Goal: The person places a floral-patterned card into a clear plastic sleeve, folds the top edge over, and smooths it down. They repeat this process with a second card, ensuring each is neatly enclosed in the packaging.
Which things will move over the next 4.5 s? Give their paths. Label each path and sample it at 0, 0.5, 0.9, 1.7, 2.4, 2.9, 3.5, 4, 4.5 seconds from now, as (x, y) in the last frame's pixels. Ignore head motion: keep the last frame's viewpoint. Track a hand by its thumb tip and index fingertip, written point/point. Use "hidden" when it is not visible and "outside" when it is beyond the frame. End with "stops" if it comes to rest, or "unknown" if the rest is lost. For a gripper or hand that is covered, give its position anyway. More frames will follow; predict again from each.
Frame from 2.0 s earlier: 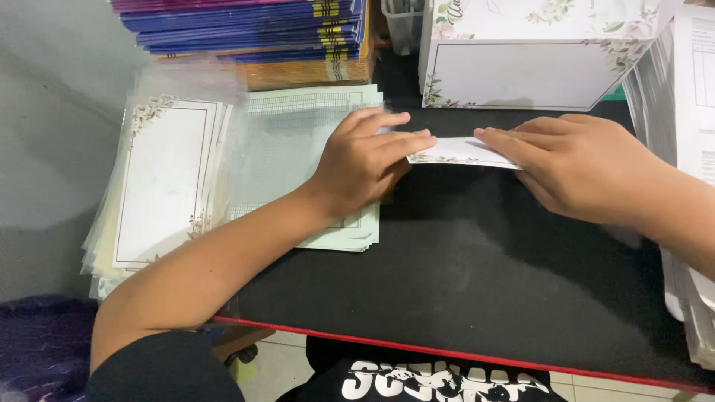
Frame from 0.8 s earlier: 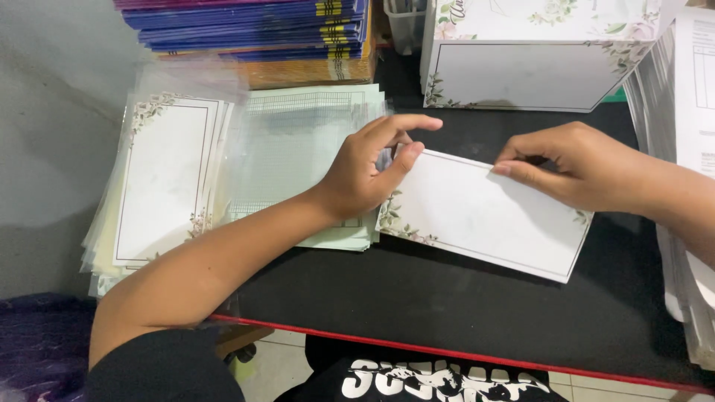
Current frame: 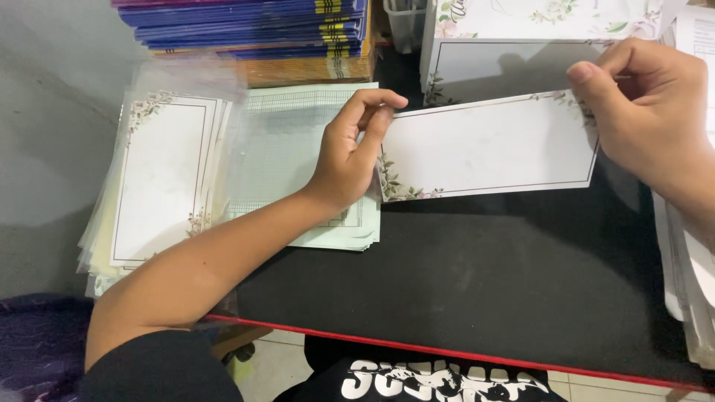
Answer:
floral invitation card: (488, 147) (472, 174) (476, 171) (481, 159) (490, 178) (492, 192) (472, 175) stops
floral card in plastic sleeve: (162, 180) (162, 180) (162, 180) (162, 180) (162, 180) (221, 207) (193, 184) (172, 175) (160, 176)
left hand: (385, 112)/(402, 105) (404, 127)/(417, 129) (411, 129)/(422, 127) (443, 159)/(419, 168) (407, 163)/(421, 173) (291, 275)/(302, 222) (265, 250)/(265, 215) (226, 232)/(225, 207) (218, 242)/(211, 205)
right hand: (573, 62)/(598, 102) (493, 165)/(487, 138) (499, 155)/(498, 126) (537, 152)/(539, 153) (613, 214)/(569, 181) (600, 233)/(560, 212) (534, 222)/(503, 184) stops

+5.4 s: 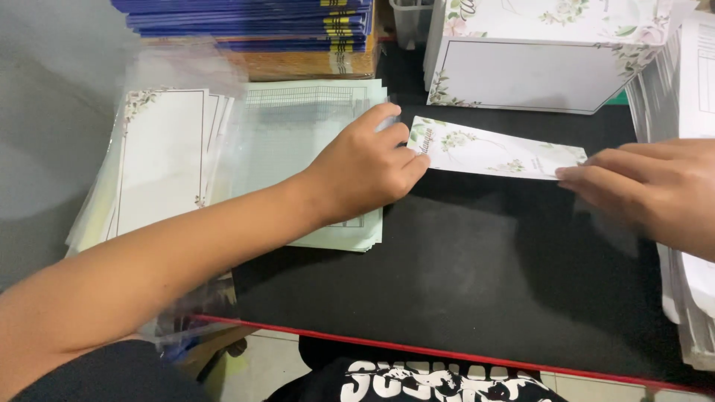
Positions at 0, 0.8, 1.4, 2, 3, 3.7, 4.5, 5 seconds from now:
floral invitation card: (497, 151) (509, 154) (503, 154) (500, 154) (517, 157) stops
clear plastic sleeve: hidden (314, 149) (314, 153) (328, 152) (483, 149) (525, 143) (496, 179) (524, 192)
left hand: (393, 142)/(391, 173) (339, 192)/(334, 134) (334, 185)/(327, 128) (349, 197)/(337, 122) (463, 251)/(485, 154) (433, 200)/(435, 151) (502, 203)/(539, 115) (505, 263)/(526, 116)
right hand: (585, 197)/(564, 170) (601, 207)/(564, 175) (519, 210)/(490, 151) (520, 199)/(496, 140) (543, 138)/(537, 150) (585, 105)/(569, 148) (541, 178)/(526, 187) (567, 156)/(556, 194)

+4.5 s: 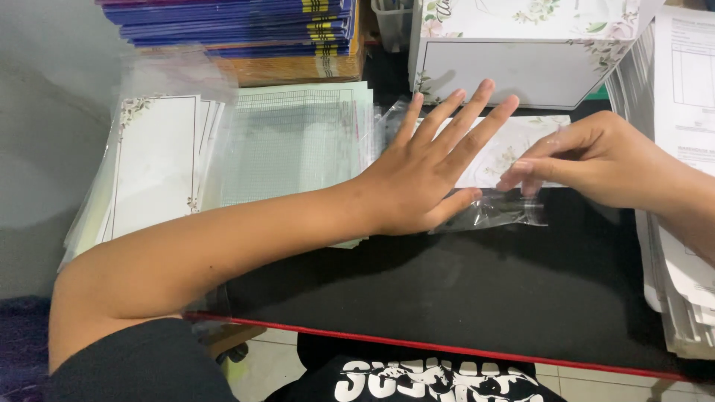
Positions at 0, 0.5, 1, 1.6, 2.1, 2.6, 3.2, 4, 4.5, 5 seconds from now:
floral invitation card: (492, 152) (492, 152) (492, 152) (492, 152) (492, 152) (493, 155) (492, 156) (491, 169) (484, 117) (519, 118)
clear plastic sleeve: (475, 173) (501, 185) (540, 208) (421, 236) (435, 227) (416, 235) (394, 242) (380, 229) (363, 209) (351, 195)
left hand: (481, 197)/(508, 109) (481, 254)/(496, 110) (469, 184)/(478, 172) (353, 180)/(349, 190) (471, 268)/(493, 215) (440, 300)/(467, 227) (390, 284)/(444, 247) (407, 265)/(428, 229) (395, 236)/(417, 212) (381, 199)/(404, 197)
right hand: (517, 171)/(505, 181) (540, 148)/(532, 186) (601, 117)/(613, 144) (509, 170)/(498, 183) (493, 181)/(477, 179) (502, 181)/(508, 118) (498, 169)/(544, 121) (501, 180)/(548, 131) (530, 134)/(533, 125) (559, 120)/(528, 107)

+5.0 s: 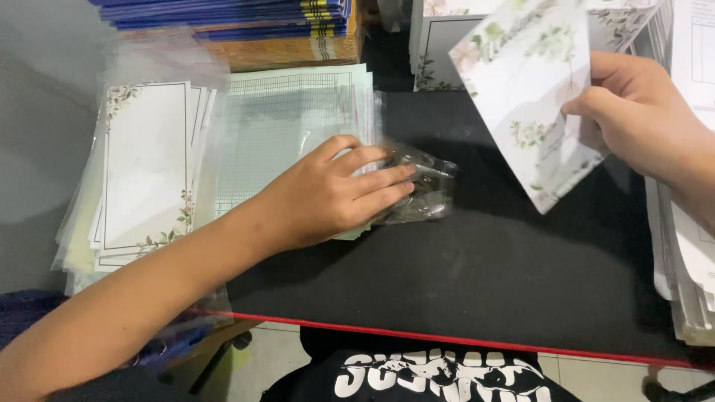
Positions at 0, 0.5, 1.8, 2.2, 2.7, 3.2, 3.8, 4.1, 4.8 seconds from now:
floral invitation card: (530, 98) (530, 151) (517, 190) (519, 191) (515, 208) (518, 208) (507, 195) (504, 195) (513, 193)
clear plastic sleeve: (352, 184) (348, 188) (331, 196) (331, 194) (336, 191) (338, 192) (349, 194) (354, 194) (425, 187)
left hand: (383, 188)/(408, 185) (377, 204)/(400, 177) (398, 257)/(432, 187) (406, 234)/(451, 189) (395, 213)/(399, 158) (393, 197)/(404, 155) (423, 253)/(423, 153) (433, 246)/(445, 156) (468, 226)/(516, 164)
right hand: (572, 99)/(538, 86) (529, 111)/(526, 116) (507, 152)/(478, 146) (506, 152)/(477, 151) (499, 177)/(481, 157) (501, 172)/(470, 163) (514, 147)/(479, 143) (516, 143)/(483, 140) (517, 134)/(486, 125)

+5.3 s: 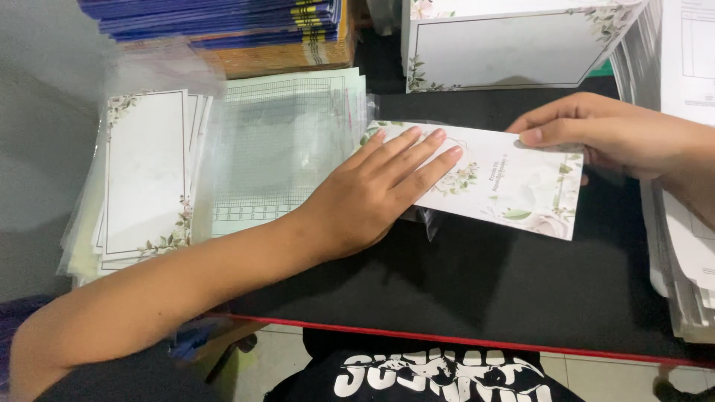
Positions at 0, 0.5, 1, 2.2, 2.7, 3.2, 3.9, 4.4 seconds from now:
floral invitation card: (469, 176) (430, 179) (411, 172) (401, 184) (400, 141) (389, 66) (72, 214) (126, 197)
clear plastic sleeve: (374, 179) (393, 182) (389, 173) (421, 203) (441, 157) (394, 70) (71, 196) (127, 182)
left hand: (412, 190)/(452, 156) (437, 199)/(488, 177) (435, 193)/(473, 172) (509, 267)/(551, 266) (498, 183)/(524, 118) (294, 137)/(298, 128) (16, 260)/outside (94, 230)/(52, 182)
right hand: (523, 141)/(496, 156) (505, 158)/(492, 170) (516, 156)/(492, 142) (497, 194)/(471, 158) (525, 142)/(523, 120) outside/(461, 0) (112, 98)/(90, 79) (175, 96)/(81, 49)

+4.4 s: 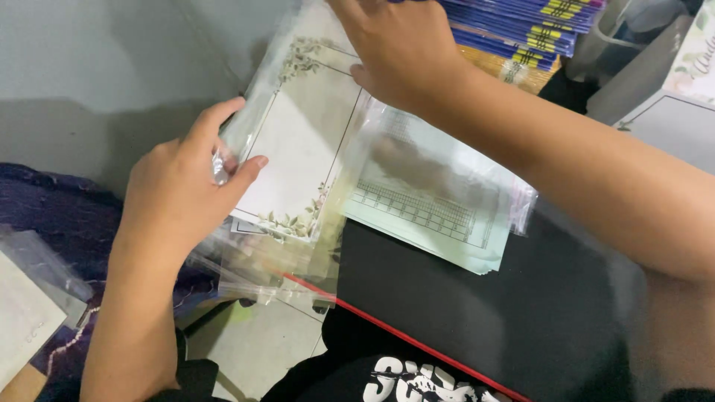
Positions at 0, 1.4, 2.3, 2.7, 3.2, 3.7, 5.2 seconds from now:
floral invitation card: (296, 143) (318, 119) (332, 125) stops
clear plastic sleeve: (299, 128) (325, 106) (339, 112) stops
floral invitation card: (681, 103) (681, 103) (681, 103) outside outside outside (672, 287)
left hand: (257, 165)/(238, 102) (336, 192)/(307, 114) (444, 248)/(463, 181) (586, 184)/(693, 129) (685, 119)/outside (692, 271)/(662, 264) (589, 228)/(543, 230)
right hand: (365, 58)/outside (363, 194)/(353, 85) outside outside outside outside (693, 252)/(664, 278)

